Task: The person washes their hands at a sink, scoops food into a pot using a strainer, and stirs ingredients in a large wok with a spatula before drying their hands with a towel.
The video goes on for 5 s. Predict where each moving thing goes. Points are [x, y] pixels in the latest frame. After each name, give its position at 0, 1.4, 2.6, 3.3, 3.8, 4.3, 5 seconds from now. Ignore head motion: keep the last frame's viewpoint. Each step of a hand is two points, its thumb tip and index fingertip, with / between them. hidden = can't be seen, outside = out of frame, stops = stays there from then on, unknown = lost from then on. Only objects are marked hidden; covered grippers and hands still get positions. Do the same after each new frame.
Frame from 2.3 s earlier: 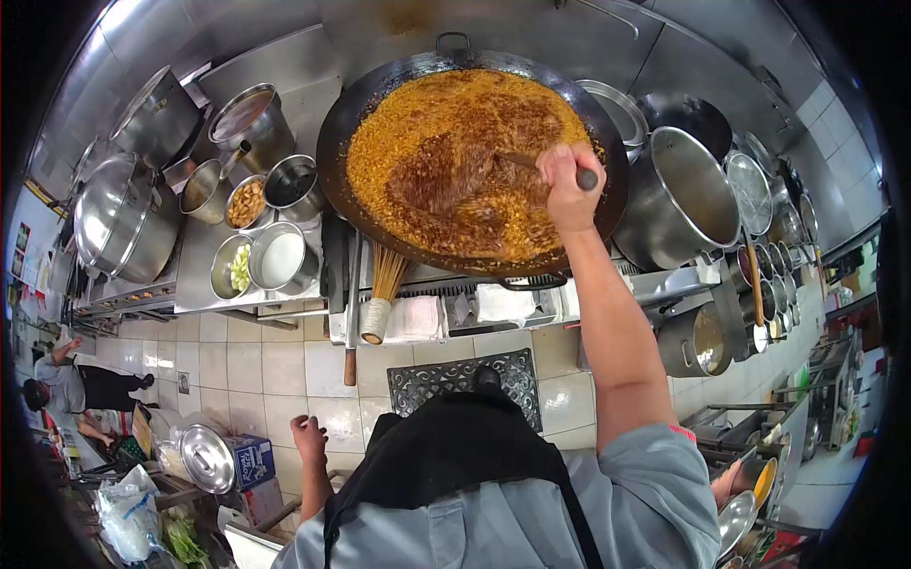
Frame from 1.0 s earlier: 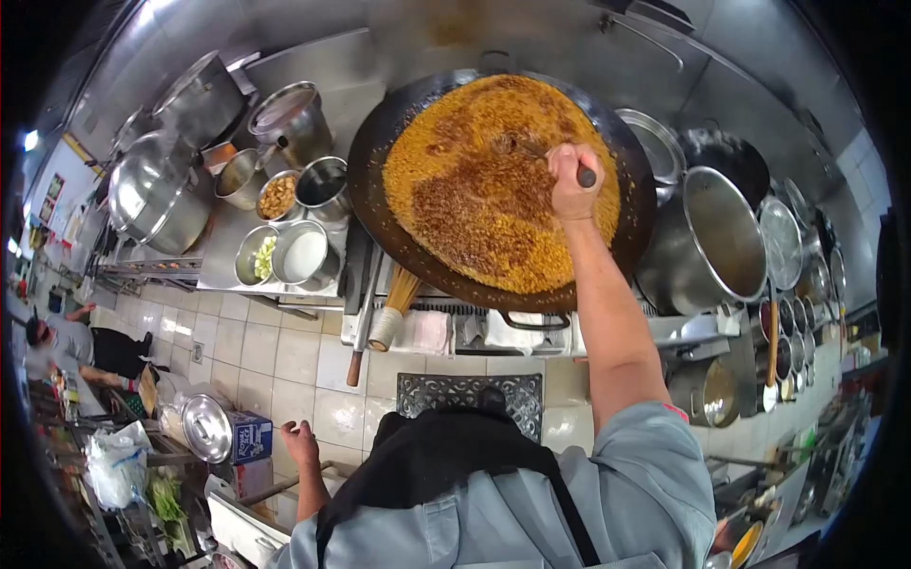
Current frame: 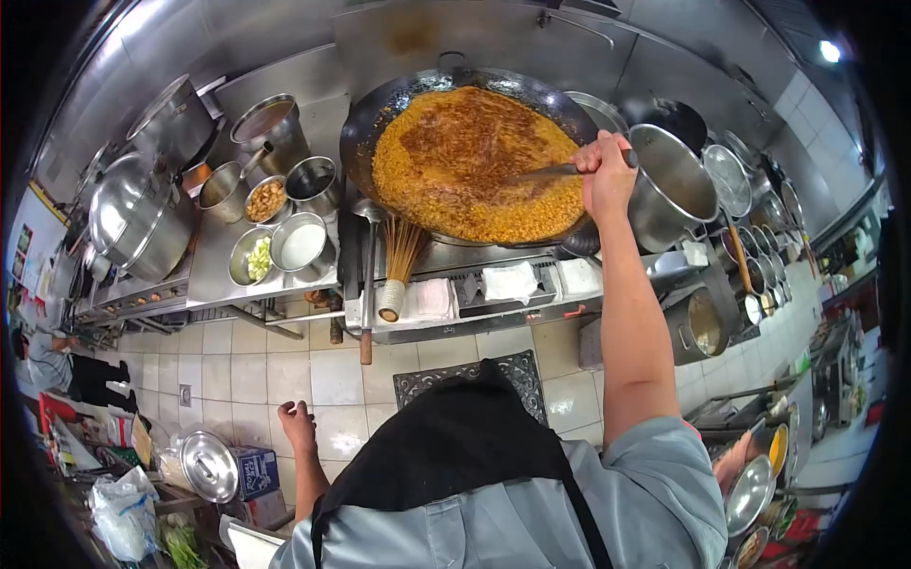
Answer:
long metal spatula with wooden handle: [555, 171] [501, 92] [565, 211] [541, 123] [473, 105] [503, 172] [573, 196]
left hand: [301, 403]/[293, 404] [321, 452]/[312, 458] [316, 432]/[306, 435] [321, 444]/[306, 447] [336, 464]/[324, 470] [319, 460]/[308, 463] [326, 427]/[315, 426]
right hand: [603, 133]/[605, 157] [549, 69]/[548, 82] [638, 164]/[640, 195] [575, 112]/[576, 129] [546, 75]/[543, 86] [595, 132]/[591, 155] [607, 189]/[612, 214]

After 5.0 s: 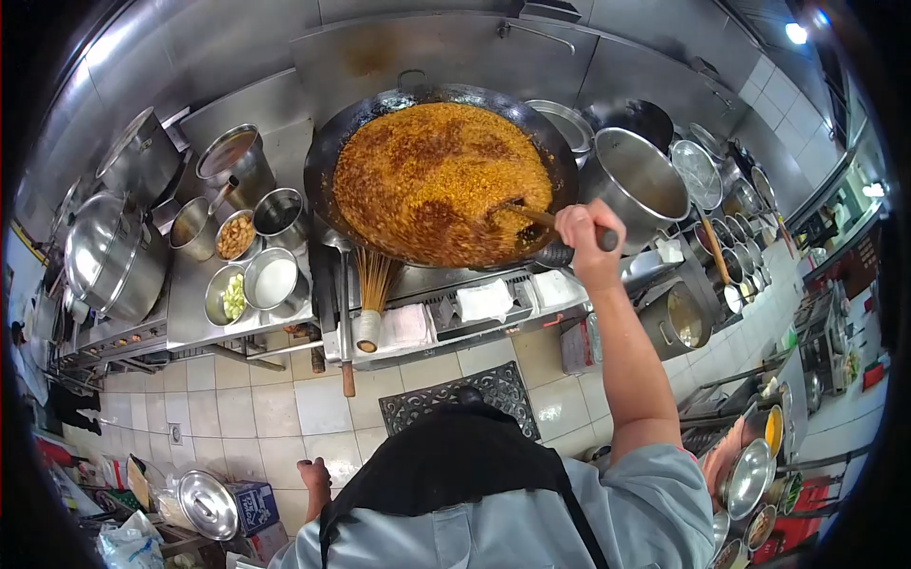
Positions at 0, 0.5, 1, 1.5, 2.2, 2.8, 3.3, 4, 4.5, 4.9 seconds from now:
long metal spatula with wooden handle: [541, 218] [501, 130] [436, 119] [457, 195] [560, 278] [559, 259] [569, 228] [547, 255] [567, 256] [632, 257]
left hand: [318, 459]/[307, 459] [328, 479]/[318, 482] [341, 501]/[332, 508] [329, 496]/[319, 501] [317, 469]/[305, 468] [327, 470]/[314, 471] [326, 476]/[313, 476] [327, 472]/[316, 471] [354, 468]/[341, 469] [371, 424]/[357, 425]
right hand: [575, 208]/[582, 232] [516, 124]/[520, 140] [498, 87]/[495, 101] [536, 150]/[534, 172] [635, 357]/[632, 341] [588, 341]/[577, 346] [591, 314]/[573, 327] [566, 343]/[575, 339] [619, 350]/[624, 332] [738, 306]/[725, 297]

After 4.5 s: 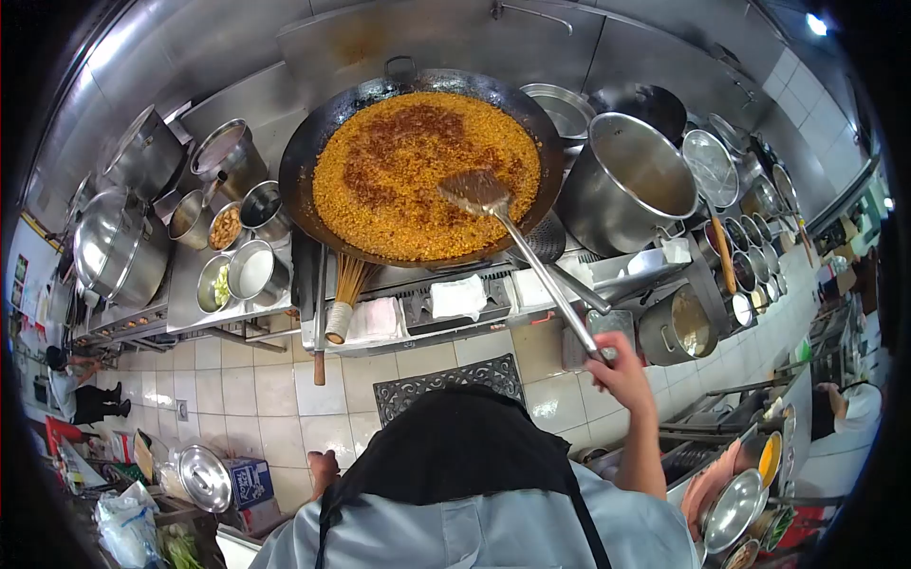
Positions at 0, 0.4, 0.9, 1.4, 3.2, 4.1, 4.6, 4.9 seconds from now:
long metal spatula with wooden handle: [530, 257] [597, 264] [525, 178] [450, 100] hidden [157, 422] stops
white hand towel: hidden hidden hidden hidden hidden [94, 470] [93, 432] [102, 455]
left hand: [329, 453]/[318, 452] [347, 411]/[335, 411] [361, 451]/[349, 455] [363, 482]/[354, 489] unknown
right hand: [589, 365]/[598, 345] [726, 337]/[713, 321] [495, 210]/[514, 217] [472, 84]/[472, 100] [278, 386]/[273, 384] [106, 424]/[119, 456] [129, 388]/[132, 358] [108, 429]/[107, 411]

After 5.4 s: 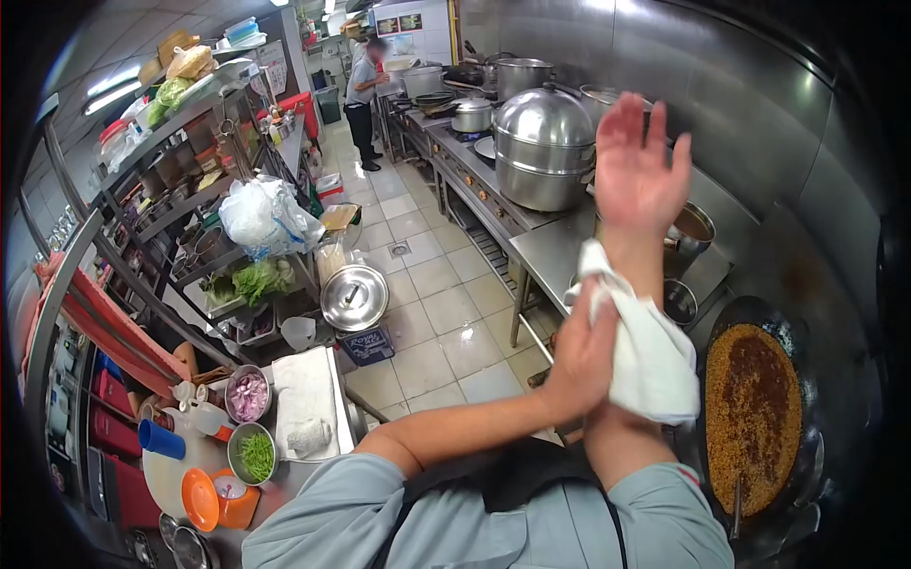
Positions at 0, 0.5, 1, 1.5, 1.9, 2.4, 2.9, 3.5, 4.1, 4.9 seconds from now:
long metal spatula with wooden handle: [737, 506] [737, 506] hidden hidden hidden hidden hidden hidden [823, 471] [814, 398]
white hand towel: [643, 341] [527, 303] [482, 370] [65, 185] hidden hidden hidden hidden hidden hidden
left hand: [606, 299]/[594, 263] [740, 356]/[755, 264] [464, 351]/[463, 311] [69, 204]/[51, 187] [225, 165]/[209, 135] [532, 335]/[537, 303] [564, 417]/[573, 394] [502, 432]/[503, 416] [492, 443]/[484, 426] [459, 461]/[447, 447]
right hand: [680, 139]/[650, 108] [574, 307]/[536, 290] [553, 302]/[522, 302] [507, 358]/[490, 341] [726, 482]/[745, 458] [757, 534]/[767, 532] unknown

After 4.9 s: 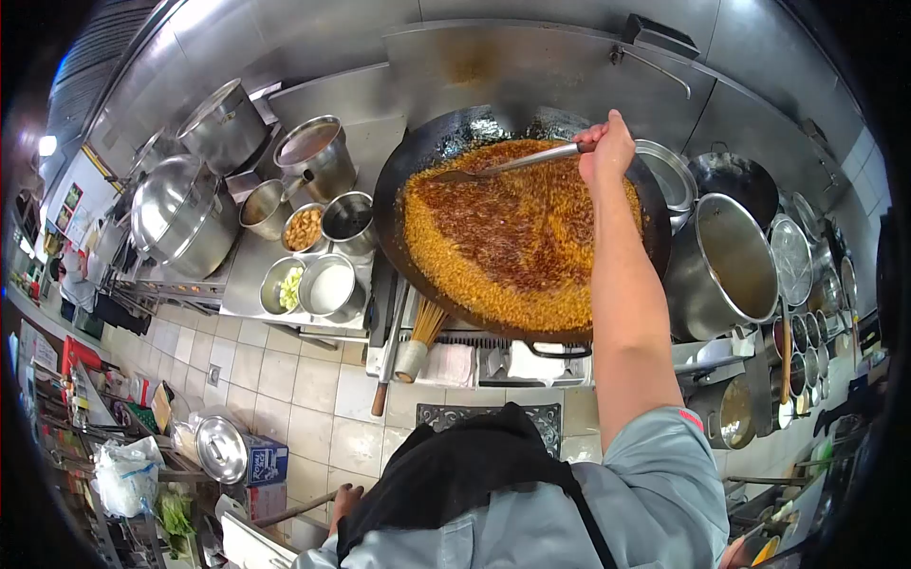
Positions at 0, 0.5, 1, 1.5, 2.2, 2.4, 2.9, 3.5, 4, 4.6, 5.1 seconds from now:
long metal spatula with wooden handle: [524, 161] [522, 263] [570, 394] [545, 298] [560, 180] [585, 155] [646, 267] [627, 396] [573, 289] [555, 160] [500, 159]
left hand: [362, 488]/[348, 485] [348, 471]/[339, 466] [346, 466]/[336, 458] [351, 466]/[343, 461] [367, 483]/[357, 481] [364, 477]/[355, 473] [361, 454]/[352, 450] [354, 467]/[352, 471] [355, 463]/[348, 460] [365, 475]/[352, 474] [366, 490]/[359, 490]
right hand: [616, 112]/[607, 129] [650, 191]/[640, 229] [822, 382]/[734, 393] [583, 303]/[584, 323] [537, 170]/[549, 180] [585, 128]/[594, 145] [751, 238]/[740, 273] [808, 392]/[765, 406] [617, 284]/[616, 309] [608, 142]/[602, 161] [582, 103]/[575, 123]

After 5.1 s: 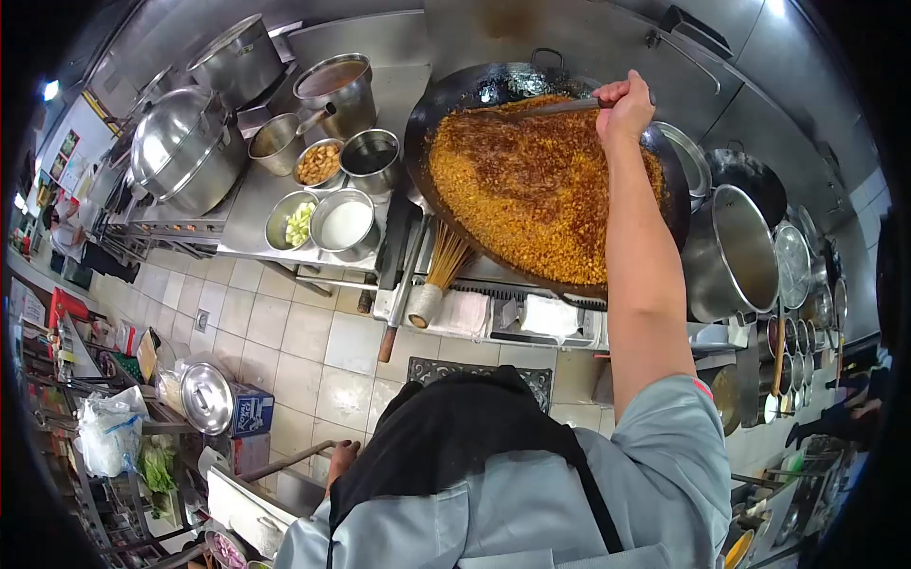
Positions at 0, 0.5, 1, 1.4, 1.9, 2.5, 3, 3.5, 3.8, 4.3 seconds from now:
long metal spatula with wooden handle: [548, 110] [555, 183] [627, 307] [616, 276] [588, 154] [608, 165] [653, 239] [670, 324] [683, 332] [611, 229]
left hand: [359, 443]/[351, 443] [342, 438]/[335, 437] [339, 420]/[336, 425] [354, 416]/[345, 414] [371, 417]/[360, 415] [373, 428]/[363, 430] [359, 418]/[356, 424] [350, 421]/[346, 424] [347, 426]/[343, 428] [352, 415]/[347, 416]
right hand: [635, 73]/[626, 90] [671, 124]/[658, 154] [839, 260]/[798, 307] [691, 273]/[676, 300] [607, 148]/[608, 167] [592, 147]/[604, 158] [624, 235]/[638, 247] [739, 317]/[727, 347] [830, 322]/[800, 361] [666, 224]/[660, 251]

